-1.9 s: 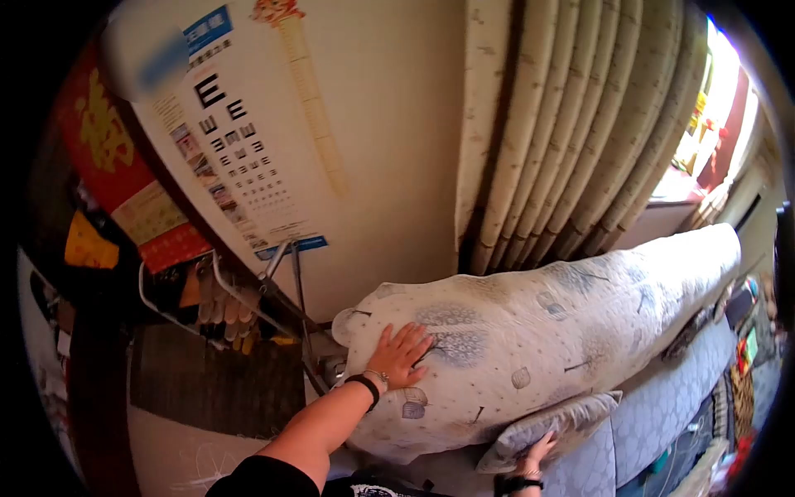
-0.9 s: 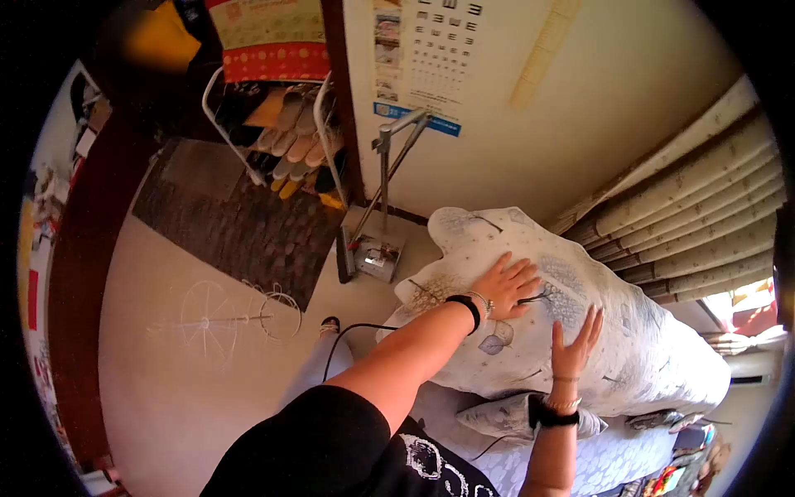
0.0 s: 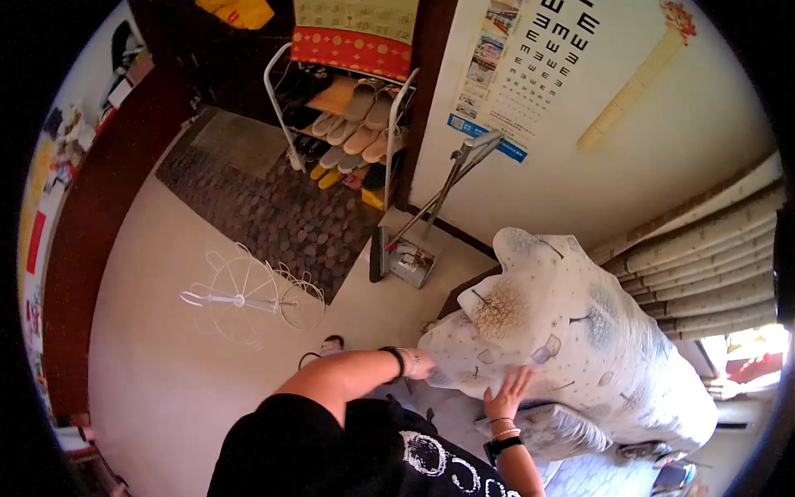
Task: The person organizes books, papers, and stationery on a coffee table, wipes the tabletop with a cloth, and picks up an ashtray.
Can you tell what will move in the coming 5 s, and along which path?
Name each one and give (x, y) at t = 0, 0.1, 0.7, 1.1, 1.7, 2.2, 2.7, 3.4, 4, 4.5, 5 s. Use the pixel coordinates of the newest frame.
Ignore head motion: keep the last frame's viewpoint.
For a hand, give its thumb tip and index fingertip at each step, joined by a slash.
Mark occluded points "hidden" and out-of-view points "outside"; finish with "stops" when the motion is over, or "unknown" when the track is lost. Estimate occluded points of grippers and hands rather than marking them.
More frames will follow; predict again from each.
white wire rack stand: (252, 301) (252, 301) (252, 301) (252, 301) (256, 304) (304, 303) (385, 308) (405, 308) (404, 306) (406, 286) (406, 286)
left hand: (427, 375)/(431, 369) (391, 369)/(392, 364) (235, 366)/(239, 367) (196, 326)/(193, 317) (196, 287)/(199, 285) (231, 271)/(239, 270) (324, 271)/(325, 271) (354, 271)/(354, 269) (349, 293)/(347, 280) (308, 338)/(314, 328) (238, 344)/(241, 339)
right hand: (490, 387)/(511, 367) (460, 419)/(470, 405) (339, 365)/(346, 359) (275, 327)/(283, 313) (274, 306)/(287, 311) (345, 316)/(351, 321) (431, 319)/(443, 321) (450, 319)/(463, 317) (440, 331)/(457, 324) (402, 417)/(407, 413) (306, 466)/(311, 463)

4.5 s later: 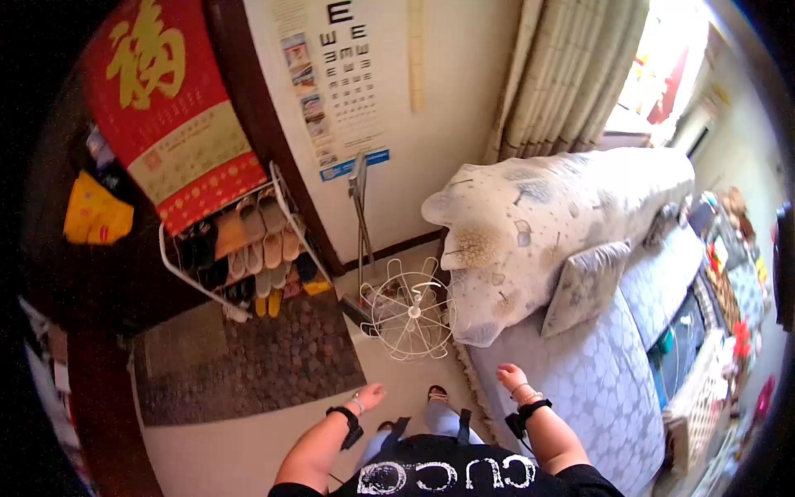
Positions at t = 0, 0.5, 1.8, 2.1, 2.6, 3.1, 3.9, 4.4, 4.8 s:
left hand: (385, 394)/(381, 387) (344, 461)/(342, 458) outside/(454, 492) (456, 484)/(449, 481) (502, 496)/(501, 496) outside outside outside outside
right hand: (497, 371)/(496, 366) (486, 478)/(486, 474) outside outside outside outside outside outside outside

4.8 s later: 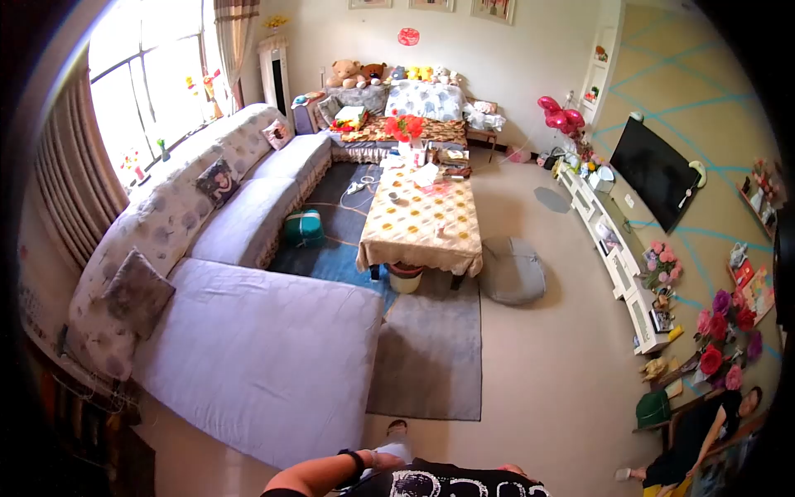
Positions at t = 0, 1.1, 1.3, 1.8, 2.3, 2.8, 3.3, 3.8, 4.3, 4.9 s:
left hand: (401, 466)/(402, 467) (497, 335)/(493, 345) (473, 305)/(474, 310) (516, 255)/(513, 261) (514, 292)/(511, 293) (551, 211)/(549, 214) (559, 226)/(557, 230) (532, 180)/(531, 183) (531, 165)/(530, 168) (498, 159)/(498, 163)
right hand: (494, 471)/(493, 471) (565, 330)/(562, 332) (563, 328)/(560, 330) (589, 337)/(587, 338) (603, 250)/(602, 249) (608, 229)/(609, 230) (586, 199)/(587, 200) (560, 177)/(560, 178) (521, 153)/(521, 154) (506, 154)/(504, 157)

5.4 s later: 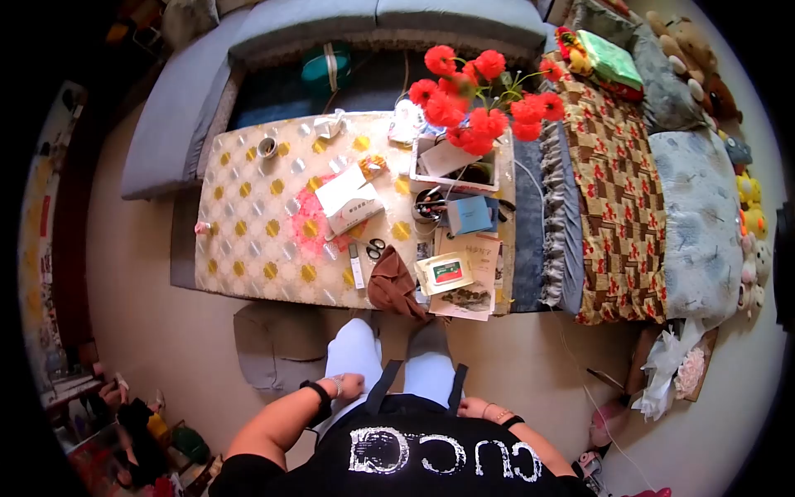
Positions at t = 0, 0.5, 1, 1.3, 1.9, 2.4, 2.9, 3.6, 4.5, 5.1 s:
brown cloth: (393, 285) (394, 281) (398, 286) (374, 307) (315, 288) (300, 247) (300, 266) stops
yellow wet wipes pack: (443, 272) (443, 272) (443, 271) (444, 272) (383, 284) (330, 271) stops
pink workbook with ink landscape: (470, 286) (470, 286) (470, 286) (470, 286) (470, 286) (470, 286) (464, 275) (456, 270) (491, 268) (411, 285)
left hand: (362, 388)/(359, 387) (385, 291)/(368, 280) (387, 297)/(378, 286) (361, 311)/(364, 299) (303, 288)/(301, 278) (307, 257)/(299, 239) (451, 290)/(443, 269) (456, 292)/(440, 272) (479, 296)/(478, 285) (386, 308)/(386, 298)
right hand: (454, 412)/(456, 411) (459, 293)/(461, 301) (452, 269)/(450, 277) (449, 265)/(447, 268) (380, 281)/(383, 277) (352, 274)/(358, 265) (481, 285)/(495, 278) (484, 216)/(473, 225) (494, 291)/(500, 290) (437, 304)/(438, 299)

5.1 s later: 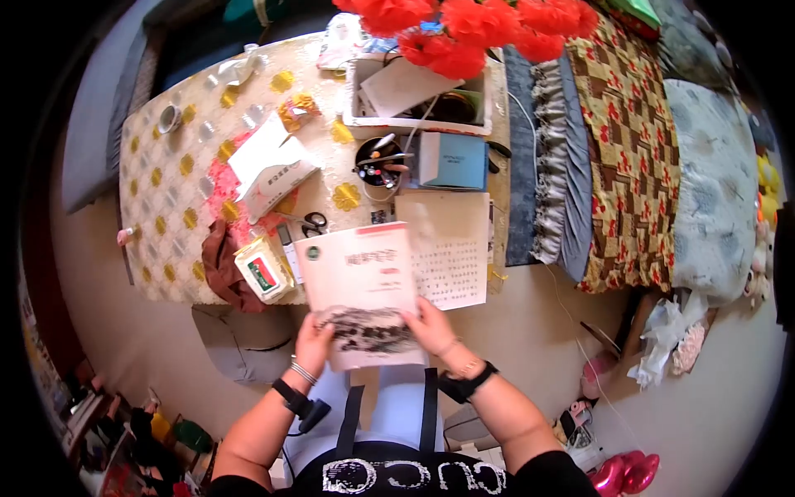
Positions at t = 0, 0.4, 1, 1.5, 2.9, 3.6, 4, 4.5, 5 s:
pink workbook with ink landscape: (360, 296) (339, 255) (344, 243) stops
handwritten paper sheets: (446, 248) (446, 248) (444, 248) (470, 266) (517, 274) (533, 293) (467, 273) (451, 257) (456, 262)
left hand: (332, 326)/(331, 310) (318, 274)/(318, 261) (426, 302)/(411, 278) (446, 320)/(434, 293) (431, 280)/(443, 261) (453, 253)/(458, 255) (405, 267)/(404, 252) (425, 272)/(412, 251) (424, 270)/(417, 259)
right hand: (403, 314)/(405, 302) (376, 294)/(378, 277) (468, 287)/(485, 277) (492, 308)/(492, 305) (528, 314)/(526, 310) (538, 327)/(536, 322) (500, 303)/(498, 297) (474, 294)/(479, 288) (475, 302)/(482, 294)

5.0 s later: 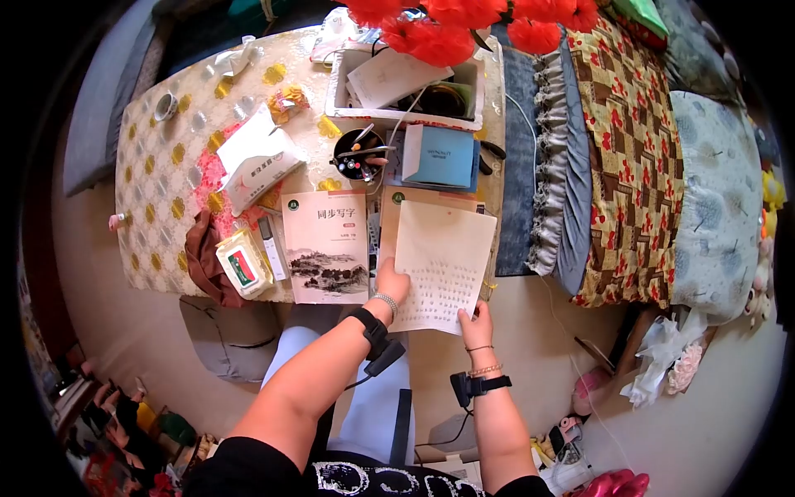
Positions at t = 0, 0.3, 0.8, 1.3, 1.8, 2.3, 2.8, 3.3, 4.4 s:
handwritten paper sheets: (439, 266) (407, 330) (314, 277) (314, 288) (315, 290) (315, 256) (331, 246) (323, 245) (323, 244)
tan workbook with landscape: (400, 204) (400, 204) (400, 204) (400, 204) (400, 204) (400, 204) (400, 204) (400, 204) (431, 251)
left hand: (405, 274)/(400, 262) (367, 305)/(365, 298) (270, 273)/(273, 271) (273, 273)/(271, 274) (273, 272)/(272, 269) (283, 276)/(274, 261) (299, 262)/(288, 246) (294, 264)/(271, 242) (412, 290)/(386, 261)
right hand: (459, 310)/(468, 303) (448, 328)/(452, 316) (334, 281)/(332, 275) (335, 282)/(341, 282) (336, 280)/(339, 281) (336, 277)/(352, 252) (349, 264)/(374, 247) (354, 306)/(372, 276) (467, 283)/(474, 282)

